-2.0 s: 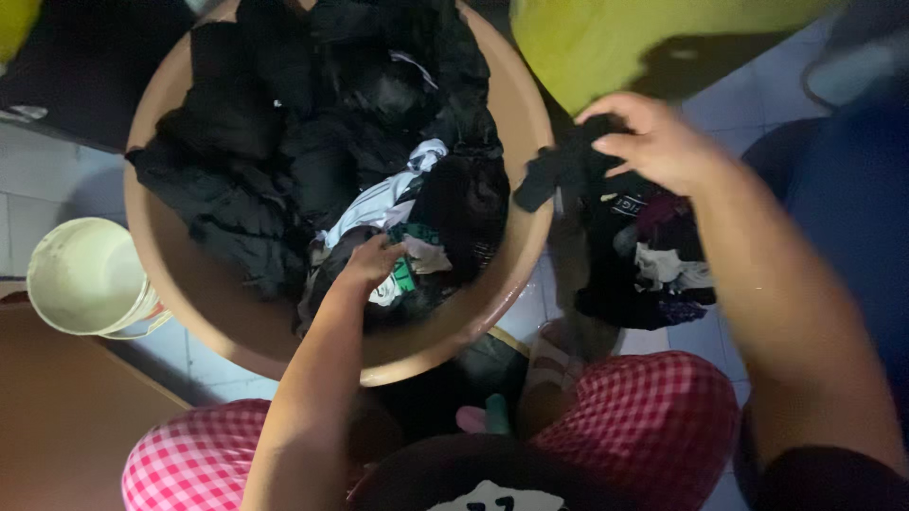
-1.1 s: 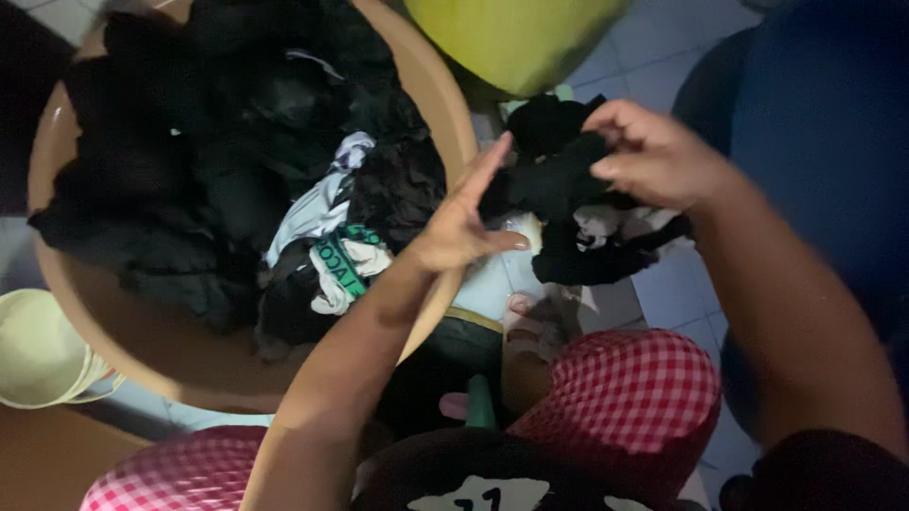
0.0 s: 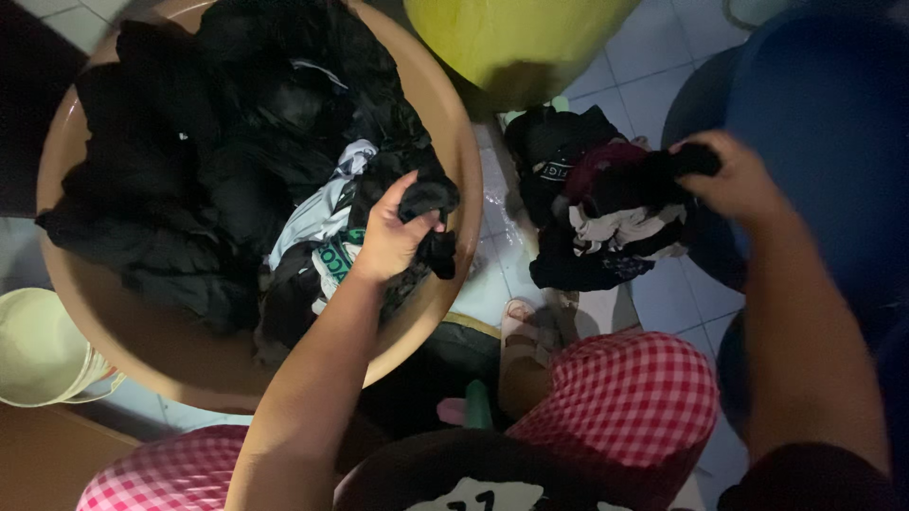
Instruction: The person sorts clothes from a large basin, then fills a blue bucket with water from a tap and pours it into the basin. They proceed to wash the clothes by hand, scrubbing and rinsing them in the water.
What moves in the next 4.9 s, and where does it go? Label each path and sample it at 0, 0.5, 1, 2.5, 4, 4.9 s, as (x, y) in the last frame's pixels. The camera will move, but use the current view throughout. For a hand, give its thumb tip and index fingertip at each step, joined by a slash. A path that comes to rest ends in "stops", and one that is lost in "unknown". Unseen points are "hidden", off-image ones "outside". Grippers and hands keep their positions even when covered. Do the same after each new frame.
bunch of black socks: (430, 213) (423, 217) (433, 221) (458, 209) (367, 217) (336, 219)
long black sock: (656, 170) (631, 182) (702, 164) hidden hidden hidden
maroon underwear: (602, 162) (602, 162) (602, 162) (602, 162) (649, 123) (675, 121)
left hand: (437, 216)/(429, 175) (430, 219)/(420, 179) (438, 224)/(429, 184) (429, 258)/(411, 148) (354, 227)/(352, 193) (320, 237)/(327, 208)
right hand: (682, 185)/(679, 151) (638, 189)/(636, 170) (738, 163)/(742, 138) (462, 207)/(455, 161) (704, 124)/(729, 113) (746, 95)/(761, 73)

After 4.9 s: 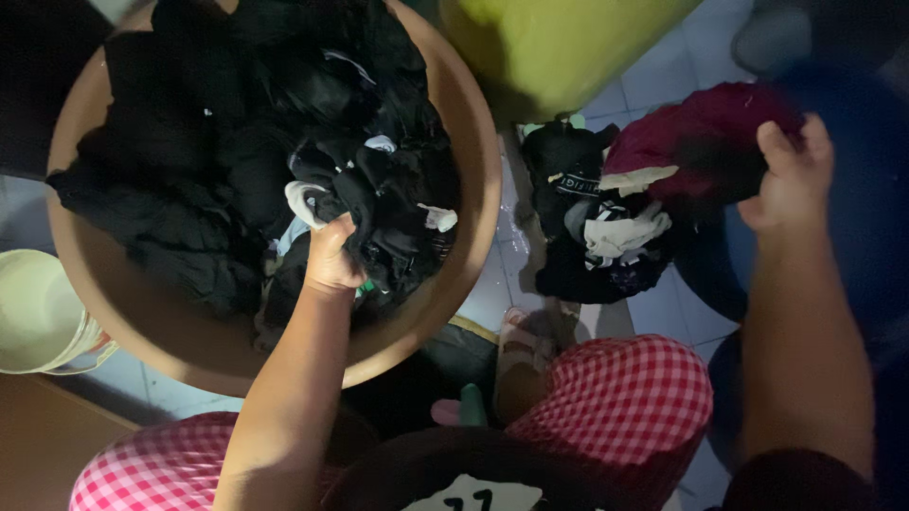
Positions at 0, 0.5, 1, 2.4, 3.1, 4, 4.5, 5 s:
bunch of black socks: (372, 203) (383, 217) (195, 229) (644, 198) (624, 319) (589, 306) stops
maroon underwear: (696, 142) (497, 126) (371, 154) (372, 245) stops
white sock: (625, 234) (625, 234) (625, 234) (625, 234) (625, 234) (625, 234) (707, 239) (655, 305)
black underwear with lettered waistband: (577, 186) (577, 186) (577, 186) (577, 186) (577, 186) (577, 186) (577, 186) (596, 178)
left hand: (356, 219)/(363, 192) (367, 233)/(390, 205) (159, 205)/(190, 170) (627, 211)/(629, 201) (633, 215)/(626, 188) (550, 252)/(555, 221) (568, 205)/(598, 178) (572, 183)/(580, 178)
right hand: (762, 124)/(775, 107) (563, 81)/(554, 61) (401, 124)/(408, 110) (616, 234)/(636, 180) (628, 309)/(634, 307) (579, 268)/(599, 206) (697, 270)/(702, 266) (598, 344)/(606, 323)

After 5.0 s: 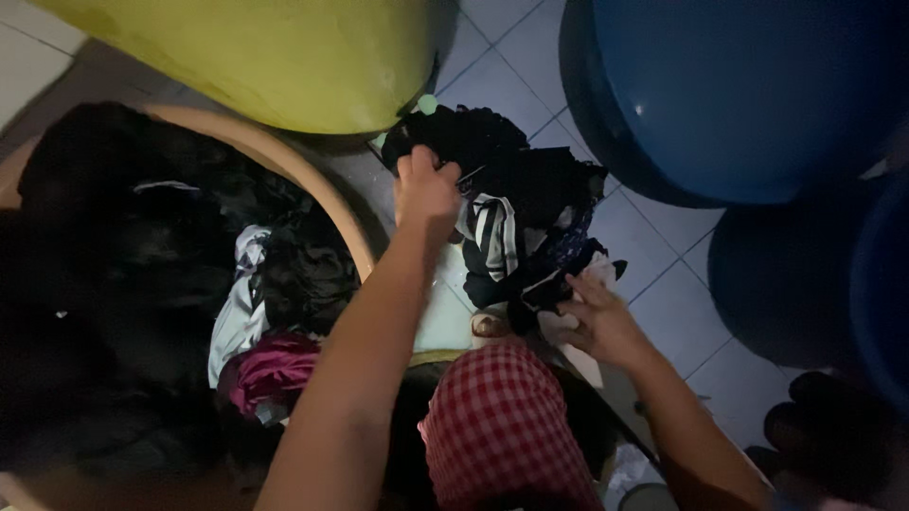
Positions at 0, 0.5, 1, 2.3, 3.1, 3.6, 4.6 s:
white sock: (585, 295) (554, 353) stops
black underwear with lettered waistband: (469, 173) (469, 155) (457, 206) (221, 234) stops
black and white striped garment: (493, 234) (488, 228) (458, 264) (253, 269) (272, 260) stops
navy floral underwear: (571, 234) (571, 234) (571, 234) hidden (528, 235) (492, 241) (158, 223)
left hand: (448, 190)/(455, 179) (454, 135)/(447, 121) (422, 155)/(409, 139) (266, 255)/(206, 218) (393, 259)/(387, 229) (452, 309)/(422, 212) (276, 225)/(232, 198)
right hand: (566, 335)/(565, 309) (506, 238)/(507, 215) (504, 186)/(493, 115) (247, 208)/(200, 164) (539, 287)/(543, 226) (512, 222)/(508, 192) (525, 286)/(507, 244)

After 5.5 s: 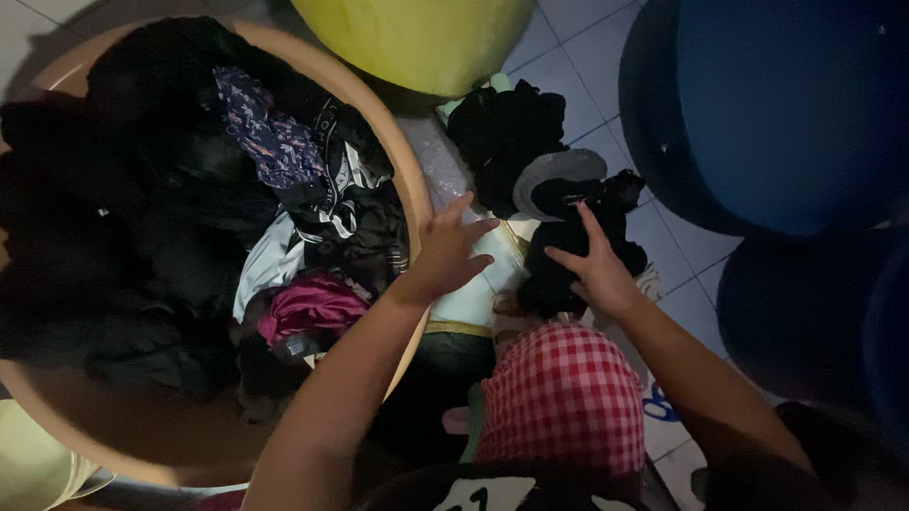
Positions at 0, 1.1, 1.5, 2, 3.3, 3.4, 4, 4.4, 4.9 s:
white sock: (646, 284) (615, 247) (597, 224) (571, 274) stops
crumpled black garment: (504, 128) (504, 128) (504, 128) (504, 128) (504, 128) (504, 128) (504, 128) (509, 96) (498, 99)
left hand: (489, 262)/(493, 219) (440, 234)/(441, 199) (448, 232)/(446, 194) (418, 228)/(410, 191) (354, 233)/(339, 195) (352, 233)/(337, 196) (363, 228)/(350, 193) (363, 224)/(350, 190) (365, 220)/(352, 187)
right hand: (581, 291)/(549, 254) (543, 263)/(613, 220) (525, 242)/(593, 201) (569, 239)/(605, 190) (463, 147)/(448, 125) (458, 138)/(445, 119) (480, 156)/(465, 143) (503, 111)/(511, 104) (523, 92)/(535, 66)

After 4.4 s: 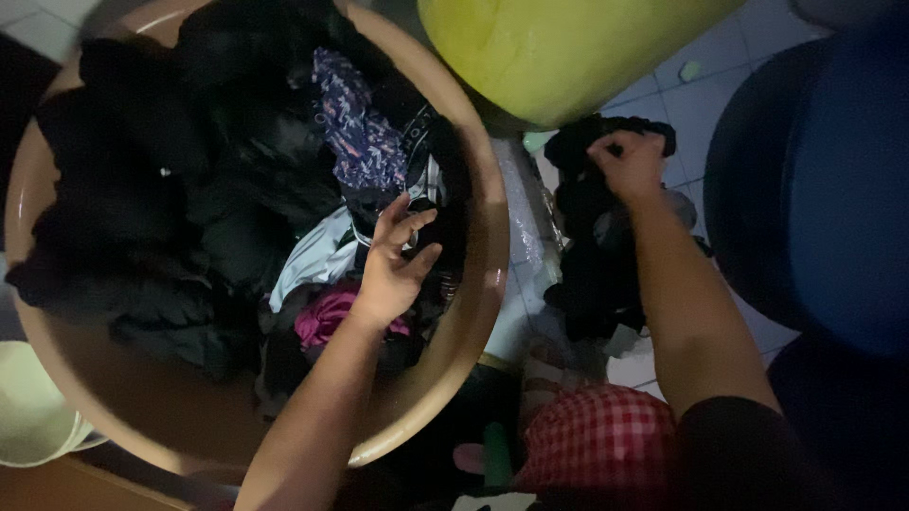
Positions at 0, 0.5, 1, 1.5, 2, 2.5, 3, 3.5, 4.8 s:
crumpled black garment: (611, 146) (602, 149) (605, 147) (602, 146) (572, 158) (574, 149) stops
left hand: (438, 251)/(433, 214) (441, 249)/(437, 212) (443, 249)/(439, 213) (439, 247)/(435, 211) (432, 249)/(428, 215) (414, 262)/(409, 230) (453, 268)/(450, 235) (521, 276)/(523, 241) (500, 179)/(507, 142)
right hand: (592, 154)/(601, 149) (626, 144)/(645, 121) (623, 136)/(621, 138) (624, 141)/(707, 107) (571, 196)/(584, 146) (590, 176)/(637, 108) (659, 276)/(686, 243) (743, 366)/(760, 343) (692, 146)/(646, 142)

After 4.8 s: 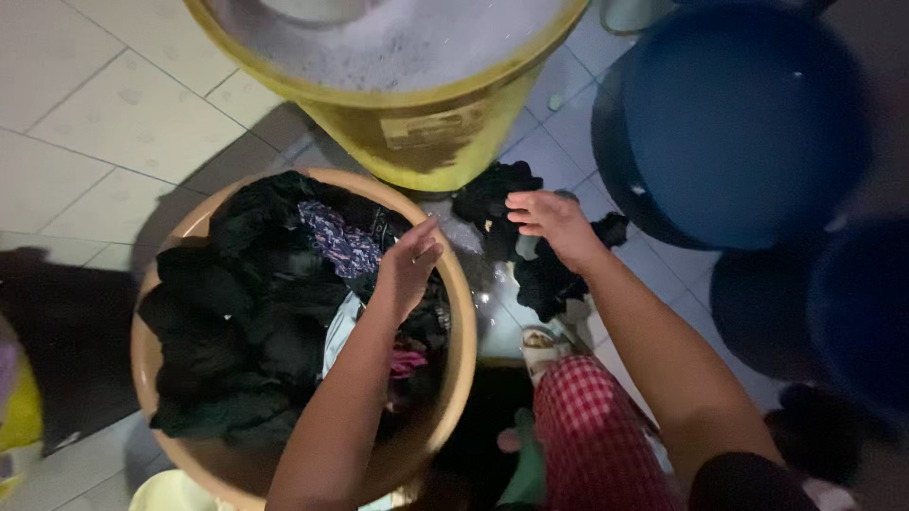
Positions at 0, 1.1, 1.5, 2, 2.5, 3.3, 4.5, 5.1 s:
left hand: (440, 249)/(436, 225) (694, 106)/(681, 76) (787, 77)/(784, 68) outside/(890, 82) outside outside outside outside
right hand: (532, 197)/(514, 197) outside/(853, 130) outside outside outside outside outside outside

